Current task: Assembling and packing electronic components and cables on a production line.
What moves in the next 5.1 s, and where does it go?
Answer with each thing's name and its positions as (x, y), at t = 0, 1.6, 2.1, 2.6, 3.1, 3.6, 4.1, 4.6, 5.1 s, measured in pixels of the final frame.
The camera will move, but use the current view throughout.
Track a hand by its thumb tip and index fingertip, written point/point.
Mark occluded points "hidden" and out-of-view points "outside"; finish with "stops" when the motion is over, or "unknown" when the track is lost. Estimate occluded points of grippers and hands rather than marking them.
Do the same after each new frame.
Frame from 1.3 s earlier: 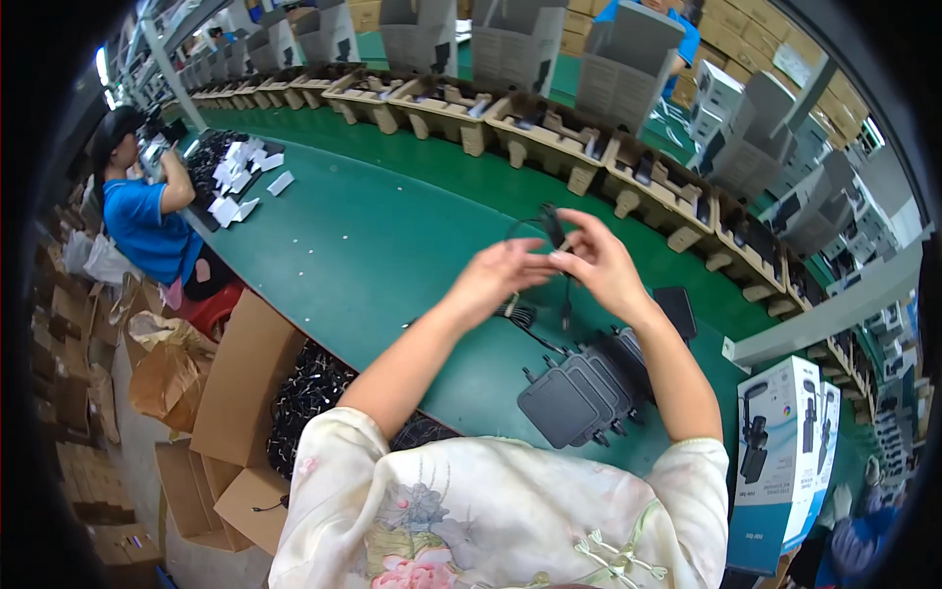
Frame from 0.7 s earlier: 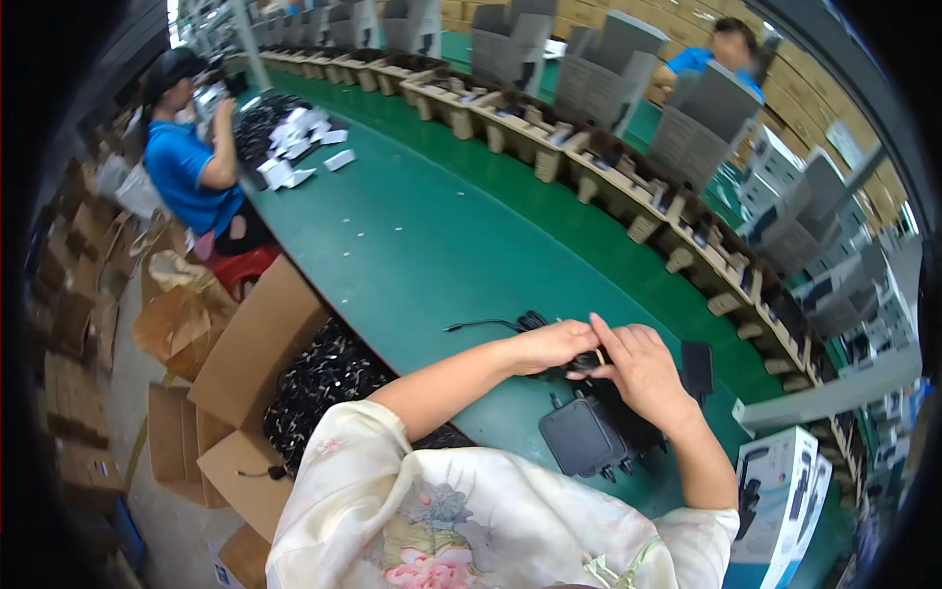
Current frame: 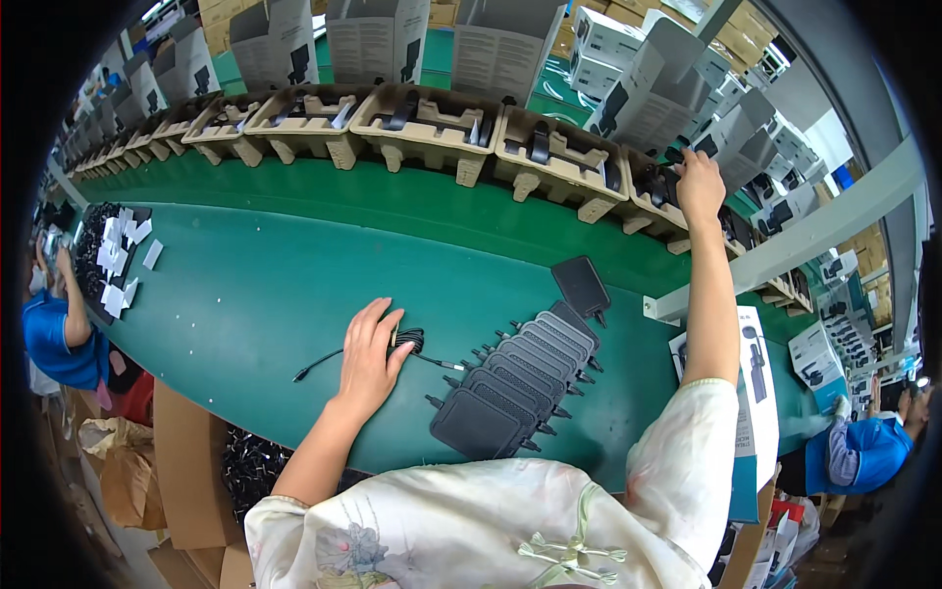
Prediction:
coiled black USB cable: (683, 165) (640, 159) hidden hidden hidden hidden hidden hidden hidden
coiled black USB cable: (403, 340) (403, 340) (403, 340) (403, 340) (403, 340) (403, 340) (354, 329) (364, 278) (509, 177)
black mesh pop filter: (580, 286) (580, 286) (580, 286) (548, 274) (639, 138) (579, 148) hidden hidden hidden
left hand: (408, 346)/(399, 312) (382, 338)/(374, 307) (381, 334)/(373, 305) (380, 333)/(369, 301) (340, 343)/(331, 310) (332, 344)/(325, 314) (349, 338)/(341, 320) (366, 282)/(392, 279) (256, 295)/(253, 266)
right hand: (684, 164)/(684, 150) (638, 161)/(649, 159) (643, 165)/(646, 165) (522, 267)/(549, 253) (662, 127)/(669, 127) (609, 135)/(616, 131) (369, 325)/(364, 299) (374, 293)/(378, 263) (528, 195)/(509, 173)

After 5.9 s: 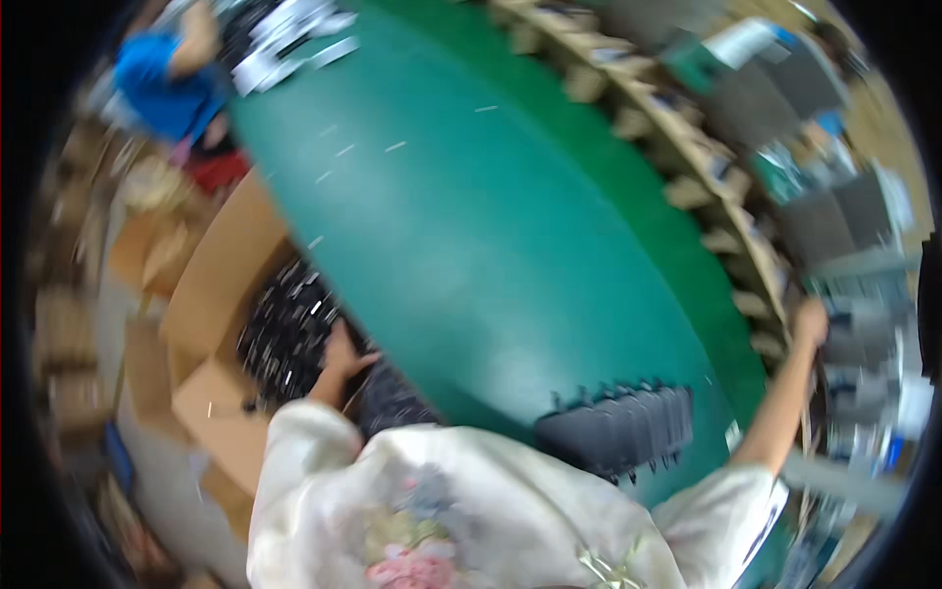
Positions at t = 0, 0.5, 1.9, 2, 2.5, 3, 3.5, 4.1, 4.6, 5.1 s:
bunch of black USB cables: hidden hidden hidden hidden (345, 311) (220, 300) (101, 234) (479, 254) (456, 251) (456, 251)
black mesh pop filter: (571, 440) (571, 440) (571, 440) (571, 440) (571, 440) (571, 440) (572, 429) (581, 420) (616, 388) (813, 316)
left hand: (372, 357)/(339, 319) (370, 337)/(330, 314) (387, 301)/(385, 283) (388, 301)/(386, 286) (363, 315)/(354, 289) (236, 309)/(218, 307) (81, 234)/(59, 239) (483, 293)/(505, 254) (596, 364)/(607, 331) (564, 375)/(584, 351)
right hand: (795, 281)/(804, 304) (809, 317)/(813, 320) (806, 381)/(813, 368) (793, 395)/(800, 379) (738, 393)/(741, 373) (715, 393)/(720, 383) (551, 462)/(595, 417) (587, 430)/(607, 412) (650, 389)/(661, 366) (837, 327)/(842, 314)

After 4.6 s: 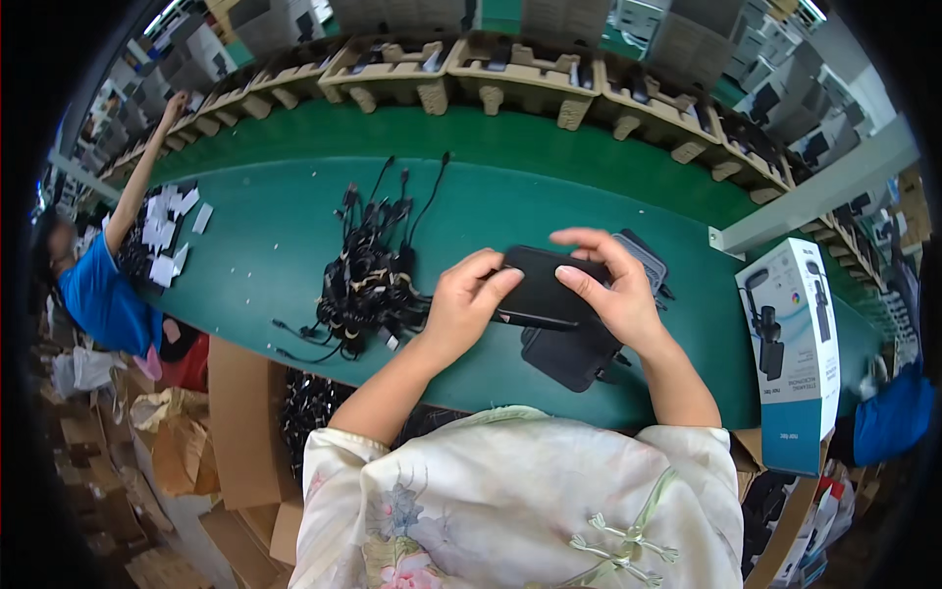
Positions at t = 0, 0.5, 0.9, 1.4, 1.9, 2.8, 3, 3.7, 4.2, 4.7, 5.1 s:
bunch of black USB cables: (368, 283) (368, 283) (368, 283) (368, 283) (383, 288) (356, 230) stops
black mesh pop filter: (548, 287) (710, 91) (683, 99) hidden hidden hidden hidden hidden hidden hidden hidden
coiled black USB cable: hidden hidden hidden hidden (368, 289) (474, 145) (528, 169) (688, 73) hidden hidden hidden
left hand: (512, 282)/(507, 250) (510, 309)/(508, 279) (496, 316)/(493, 292) (498, 349)/(507, 335) (444, 355)/(411, 317) (472, 204)/(510, 205) (513, 202)/(529, 195) (512, 235)/(503, 204) (496, 237)/(489, 214) (491, 231)/(487, 211) (499, 234)/(501, 223)
right hand: (569, 266)/(567, 242) (739, 80)/(734, 67) (702, 93)/(695, 83) (434, 189)/(420, 177) (344, 293)/(344, 268) (480, 132)/(469, 156) (530, 180)/(526, 170) (689, 76)/(688, 64) (654, 77)/(657, 78) (642, 80)/(654, 77) (660, 86)/(658, 77)

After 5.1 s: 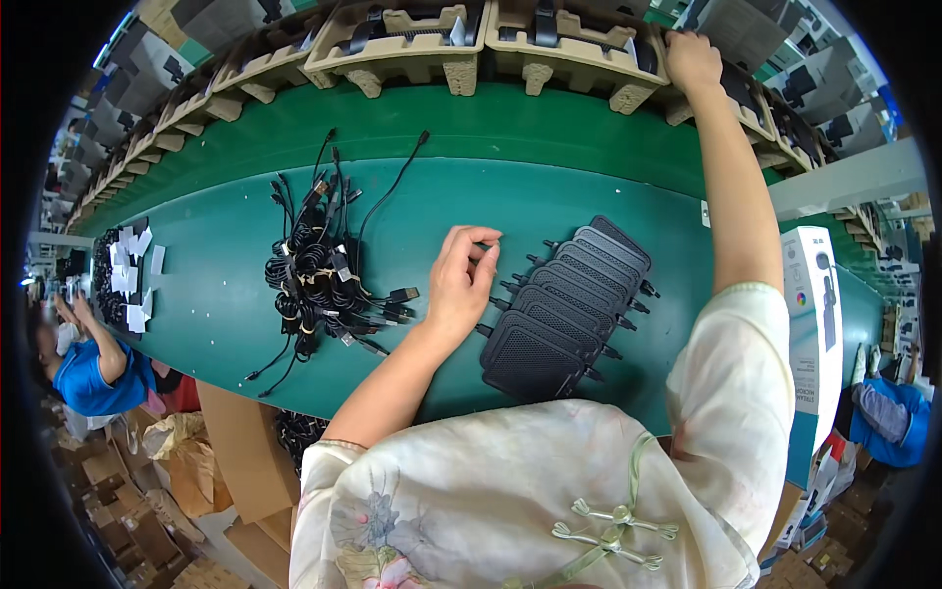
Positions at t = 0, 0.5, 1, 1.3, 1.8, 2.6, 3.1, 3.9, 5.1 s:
black mesh pop filter: (608, 250) (598, 241) (568, 187) (523, 184) (521, 198) (508, 195) (499, 194) (484, 195) (454, 144)
left hand: (491, 249)/(493, 235) (493, 242)/(491, 231) (559, 204)/(536, 170) (518, 192)/(515, 190) (517, 204)/(513, 206) (501, 203)/(499, 199) (491, 204)/(489, 195) (474, 207)/(472, 200) (437, 164)/(446, 151)
right hand: (674, 48)/(672, 39) (607, 232)/(612, 229) (616, 163)/(616, 152) (716, 52)/(730, 43) (682, 52)/(683, 50) (690, 50)/(697, 61) (690, 65)/(693, 67) (696, 60)/(694, 59) (532, 115)/(531, 107)

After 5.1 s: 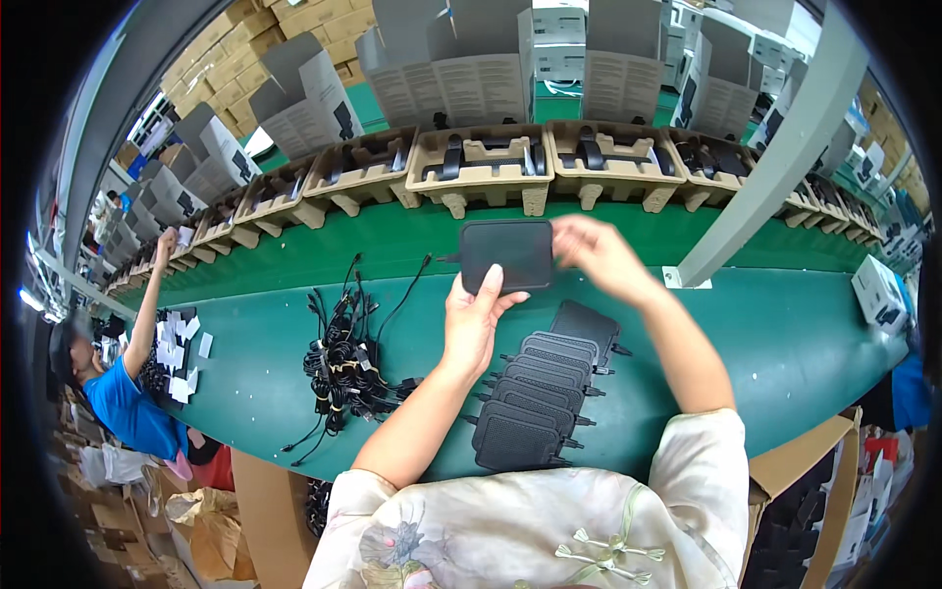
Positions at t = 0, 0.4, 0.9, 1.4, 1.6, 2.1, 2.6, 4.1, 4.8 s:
black mesh pop filter: (506, 256) (654, 123) (646, 125) (628, 151) (634, 138) (638, 143) hidden hidden hidden
coiled black USB cable: hidden hidden hidden hidden hidden (323, 350) (308, 330) (429, 288) (514, 215)
left hand: (498, 267)/(503, 258) (502, 384)/(521, 354) (356, 491)/(356, 474) (360, 336)/(355, 313) (363, 342)/(357, 313) (339, 368)/(335, 355) (324, 330)/(318, 325) (419, 295)/(452, 294) (442, 331)/(437, 302)
right hand: (568, 222)/(565, 217) (680, 104)/(674, 91) (653, 101)/(640, 88) (634, 119)/(627, 114) (635, 112)/(629, 105) (640, 109)/(636, 103) (548, 152)/(549, 144) (442, 307)/(427, 280) (535, 212)/(516, 199)

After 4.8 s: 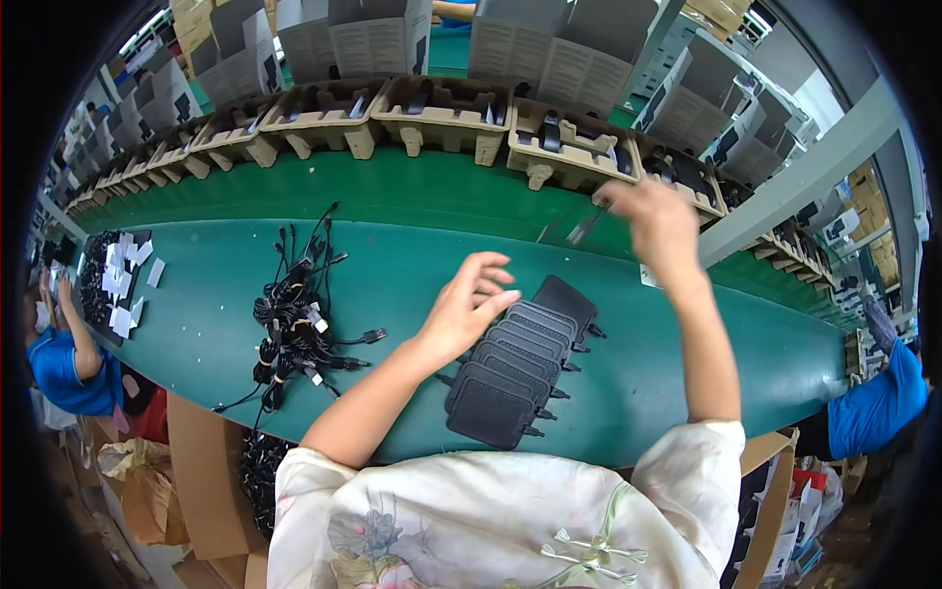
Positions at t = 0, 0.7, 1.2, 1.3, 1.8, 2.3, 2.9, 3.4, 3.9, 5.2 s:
black mesh pop filter: (565, 306) (565, 306) (565, 306) (565, 306) (568, 318) (553, 326) (542, 351) (542, 348) (532, 343) (678, 147)
left hand: (511, 296)/(507, 266) (436, 315)/(431, 286) (435, 309)/(430, 285) (439, 311)/(436, 288) (548, 284)/(560, 266) (542, 304)/(559, 287) (528, 320)/(531, 306) (528, 323)/(527, 304) (499, 342)/(499, 320) (494, 307)/(496, 280)
right hand: (628, 210)/(615, 193) (659, 144)/(658, 145) (654, 146)/(659, 148) (655, 149)/(659, 152) (654, 147)/(661, 149) (672, 154)/(678, 151) (670, 159)/(676, 162) (660, 149)/(678, 148) (559, 326)/(560, 301) (697, 136)/(697, 136)

